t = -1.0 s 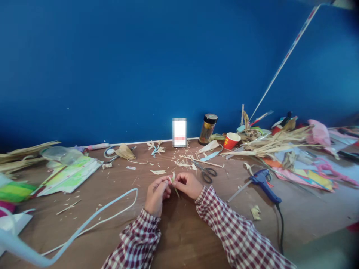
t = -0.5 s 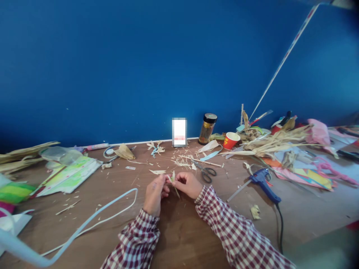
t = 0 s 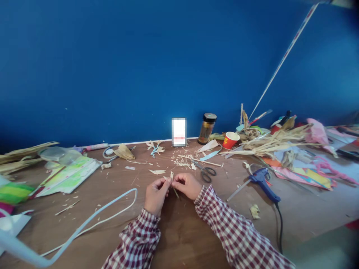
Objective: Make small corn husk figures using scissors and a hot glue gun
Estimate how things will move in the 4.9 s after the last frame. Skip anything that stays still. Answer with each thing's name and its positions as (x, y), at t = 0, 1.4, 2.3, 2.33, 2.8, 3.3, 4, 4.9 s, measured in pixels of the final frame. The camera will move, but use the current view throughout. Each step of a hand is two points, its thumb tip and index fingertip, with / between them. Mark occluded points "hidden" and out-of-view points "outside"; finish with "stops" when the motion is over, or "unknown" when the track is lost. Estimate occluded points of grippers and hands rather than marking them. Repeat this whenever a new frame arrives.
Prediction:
right hand: (172, 183)/(174, 186) (170, 188)/(171, 188) (170, 185)/(171, 186) (170, 184)/(171, 186) (171, 184)/(172, 186) (173, 178)/(172, 177) stops

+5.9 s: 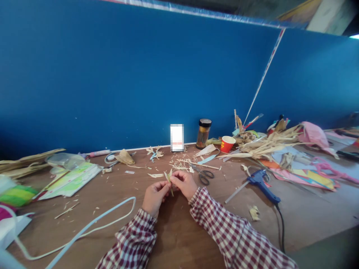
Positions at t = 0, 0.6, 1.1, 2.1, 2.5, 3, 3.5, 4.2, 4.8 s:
small corn husk figure: (169, 179) (170, 179) (170, 179) (166, 177) (163, 176) (168, 175) (173, 181) (174, 187) (173, 184)
black-handled scissors: (201, 173) (201, 173) (201, 173) (198, 170) (201, 177) (201, 176) (188, 172) (182, 180) (182, 181)
left hand: (172, 183)/(172, 185) (173, 183)/(172, 182) (172, 184)/(170, 185) (168, 180)/(167, 181) (167, 181)/(165, 179) (167, 181)/(165, 176) (169, 184)/(169, 181) (171, 182)/(171, 177) (175, 185)/(174, 187)
right hand: (171, 177)/(170, 180) (170, 178)/(172, 182) (169, 179)/(171, 182) (200, 175)/(202, 175) (209, 181)/(209, 182) (200, 181)/(196, 171) (184, 176)/(184, 164) (179, 190)/(178, 179) (176, 188)/(178, 174)

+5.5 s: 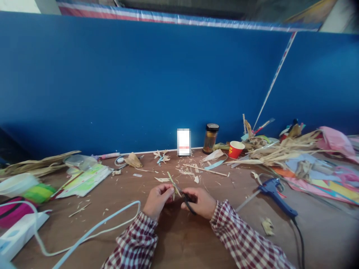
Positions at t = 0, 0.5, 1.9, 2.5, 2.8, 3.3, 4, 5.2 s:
right hand: (182, 207)/(179, 199) (182, 207)/(183, 201) (182, 206)/(185, 200) stops

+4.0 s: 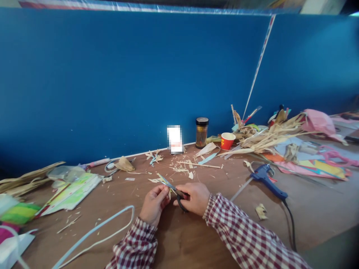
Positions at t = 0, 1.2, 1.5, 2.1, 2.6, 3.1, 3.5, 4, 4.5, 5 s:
small corn husk figure: (170, 191) (171, 191) (171, 191) (170, 192) (178, 193) (179, 196) (179, 195) (172, 190) (165, 186) (163, 185)
black-handled scissors: (175, 191) (175, 190) (175, 191) (176, 192) (184, 184) (182, 187) (191, 177) (179, 190) (182, 192) (180, 194)
left hand: (170, 188)/(169, 190) (170, 187)/(170, 189) (170, 187)/(170, 188) (170, 187)/(169, 189) (178, 193)/(179, 195) (179, 194)/(179, 199) (179, 194)/(179, 198) (171, 188)/(172, 189) (163, 184)/(164, 186) (161, 183)/(163, 185)
right hand: (175, 204)/(181, 198) (177, 204)/(180, 197) (177, 203)/(179, 197) (177, 203)/(179, 197) (179, 191)/(177, 179) (180, 194)/(176, 186) (187, 181)/(185, 173) (178, 200)/(179, 195) (180, 201)/(183, 197) (180, 206)/(180, 199)

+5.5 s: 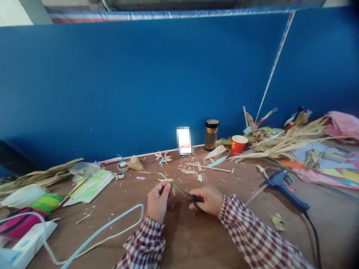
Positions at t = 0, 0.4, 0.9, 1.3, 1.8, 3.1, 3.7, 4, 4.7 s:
small corn husk figure: (173, 186) (172, 186) (172, 186) (172, 186) (172, 185) (172, 185) (187, 198) (188, 197) (182, 186)
black-handled scissors: (190, 196) (190, 194) (189, 194) (189, 194) (189, 194) (191, 196) (196, 182) stops
left hand: (171, 184)/(173, 186) (171, 184)/(172, 187) (172, 184)/(173, 188) (171, 183)/(172, 188) (172, 184)/(172, 189) (171, 184)/(172, 187) (190, 198)/(187, 199) (190, 200)/(189, 197) (181, 188)/(180, 190)
right hand: (190, 207)/(191, 203) (191, 205)/(194, 202) (191, 205)/(193, 201) (191, 205)/(195, 201) (191, 203)/(195, 200) (189, 206)/(190, 201) (191, 190)/(190, 179) (191, 193)/(189, 181) (189, 191)/(191, 179)

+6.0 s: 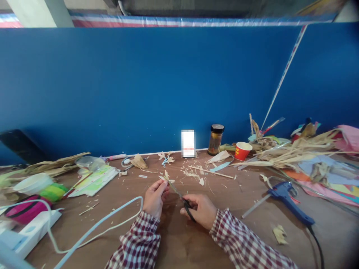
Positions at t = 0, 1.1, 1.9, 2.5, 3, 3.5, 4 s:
small corn husk figure: (168, 180) (166, 179) (166, 179) (166, 180) (185, 192) (188, 195) (188, 194)
black-handled scissors: (184, 201) (184, 201) (185, 199) (185, 198) (195, 185) (193, 190) (192, 192)
left hand: (168, 181)/(166, 181) (166, 182)/(166, 180) (167, 183)/(166, 181) (168, 183)/(167, 181) (181, 194)/(180, 189) (186, 191)/(188, 194) (188, 194)/(188, 197)
right hand: (181, 211)/(181, 207) (181, 211)/(181, 207) (184, 209)/(184, 204) (184, 210)/(186, 206) (192, 188)/(189, 185) (190, 199)/(192, 180) (188, 200)/(190, 181)

